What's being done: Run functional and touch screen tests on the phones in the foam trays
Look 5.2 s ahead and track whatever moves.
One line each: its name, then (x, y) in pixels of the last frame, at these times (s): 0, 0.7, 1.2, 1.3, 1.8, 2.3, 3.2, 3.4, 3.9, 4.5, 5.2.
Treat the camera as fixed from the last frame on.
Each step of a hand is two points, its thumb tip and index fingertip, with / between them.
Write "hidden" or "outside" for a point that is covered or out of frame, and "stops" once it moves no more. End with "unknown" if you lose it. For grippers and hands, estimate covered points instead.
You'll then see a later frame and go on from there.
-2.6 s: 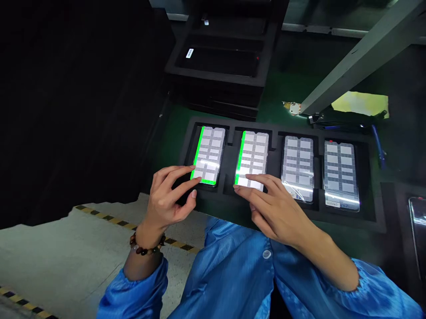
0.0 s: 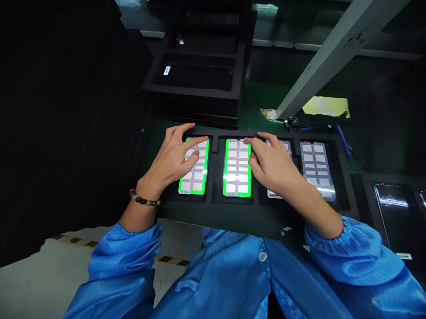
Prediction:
left hand: (195, 151)/(206, 138) (179, 149)/(187, 140) (189, 160)/(198, 147) (188, 166)/(197, 152) (185, 199)/(195, 182) (177, 198)/(186, 184) (177, 190)/(184, 176) (189, 186)/(195, 171) (182, 184)/(187, 172) (182, 179)/(186, 166) (188, 176)/(191, 161)
right hand: (253, 154)/(243, 144) (251, 153)/(239, 144) (245, 161)/(234, 152) (246, 166)/(235, 157) (250, 202)/(234, 191) (251, 205)/(236, 193) (251, 192)/(238, 185) (239, 187)/(227, 181) (255, 182)/(242, 176) (259, 179)/(247, 169) (256, 174)/(244, 164)

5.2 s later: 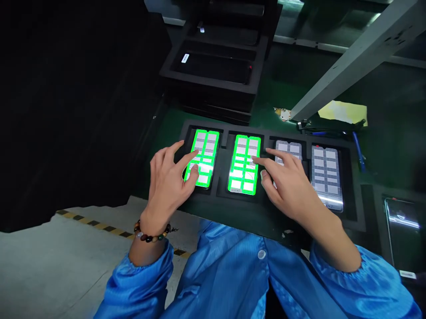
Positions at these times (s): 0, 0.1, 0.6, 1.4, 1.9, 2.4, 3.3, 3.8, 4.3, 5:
left hand: (195, 167)/(199, 153) (194, 166)/(198, 152) (193, 162)/(196, 150) (194, 152)/(195, 140) (209, 165)/(213, 152) (191, 160)/(190, 144) (258, 162)/(266, 151) (275, 151)/(280, 142) (272, 169)/(277, 158) (275, 172)/(284, 162)
right hand: (264, 173)/(253, 162) (265, 176)/(253, 165) (265, 168)/(255, 157) (263, 159)/(254, 150) (263, 161)/(253, 150) (308, 155)/(296, 144) (337, 159)/(321, 148) (329, 160)/(313, 149) (326, 178)/(313, 164) (327, 176)/(313, 162)

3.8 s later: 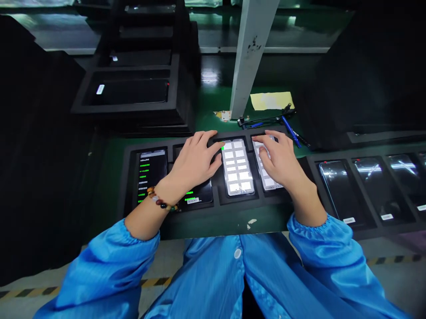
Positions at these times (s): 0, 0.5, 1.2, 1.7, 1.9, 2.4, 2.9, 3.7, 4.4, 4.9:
left hand: (217, 154)/(223, 143) (220, 171)/(224, 158) (221, 174)/(228, 161) (215, 163)/(224, 152) (214, 161)/(223, 151) (219, 177)/(226, 163) (225, 202)/(233, 189) (244, 206)/(252, 192) (242, 186)/(252, 173) (236, 165)/(246, 154)
right hand: (263, 148)/(251, 141) (266, 164)/(254, 155) (267, 162)/(254, 153) (269, 155)/(255, 150) (270, 156)/(255, 149) (273, 168)/(257, 157) (282, 195)/(265, 187) (301, 199)/(286, 190) (302, 178)/(286, 169) (294, 159)/(280, 150)

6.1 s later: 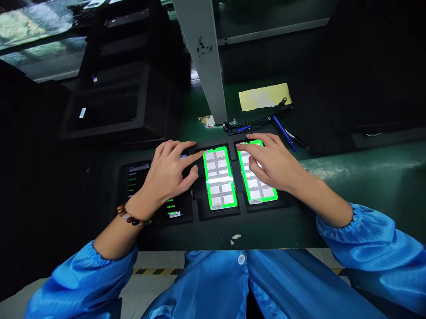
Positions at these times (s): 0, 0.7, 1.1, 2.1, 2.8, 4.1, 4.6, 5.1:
left hand: (195, 167)/(204, 154) (207, 169)/(215, 156) (209, 186)/(218, 172) (209, 216)/(220, 203) (222, 211)/(232, 196) (208, 196)/(217, 180) (205, 189)/(211, 174) (225, 186)/(230, 170)
right hand: (253, 158)/(239, 151) (264, 160)/(250, 154) (271, 180)/(252, 170) (287, 213)/(267, 206) (294, 204)/(274, 192) (264, 188)/(244, 177) (268, 180)/(249, 169) (283, 176)/(265, 164)

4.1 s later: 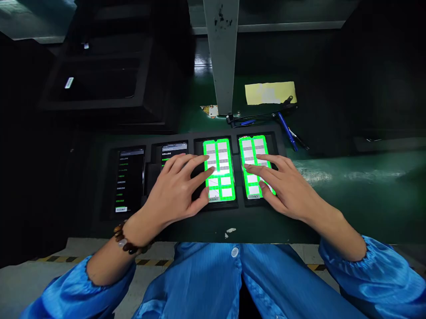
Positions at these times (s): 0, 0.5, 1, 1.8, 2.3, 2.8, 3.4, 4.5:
left hand: (206, 187)/(216, 172) (204, 181)/(211, 166) (224, 178)/(231, 163) (224, 166)/(230, 152) (92, 182)/(86, 169) (112, 186)/(106, 167) (165, 180)/(173, 161) (161, 181)/(173, 163)
right hand: (264, 184)/(246, 172) (268, 176)/(251, 164) (284, 174)/(267, 160) (283, 160)/(269, 149) (270, 166)/(260, 152) (265, 163)/(252, 149) (230, 170)/(223, 156) (229, 175)/(221, 160)

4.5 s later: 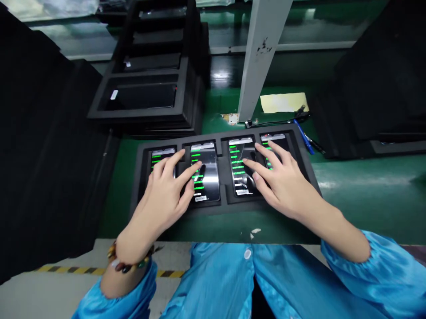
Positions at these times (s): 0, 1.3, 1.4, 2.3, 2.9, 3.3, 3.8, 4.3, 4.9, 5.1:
left hand: (192, 181)/(200, 165) (181, 174)/(187, 155) (174, 176)/(179, 158) (154, 183)/(153, 169) (144, 193)/(153, 180) (150, 193)/(157, 180) (157, 188)/(154, 172) (155, 190)/(158, 174) (153, 191)/(159, 175) (156, 189)/(162, 173)
right hand: (255, 175)/(245, 162) (301, 168)/(283, 147) (303, 175)/(285, 155) (292, 180)/(277, 167) (228, 191)/(209, 179) (279, 173)/(264, 156) (269, 174)/(256, 160) (224, 178)/(207, 171) (290, 168)/(276, 154) (300, 169)/(287, 153)

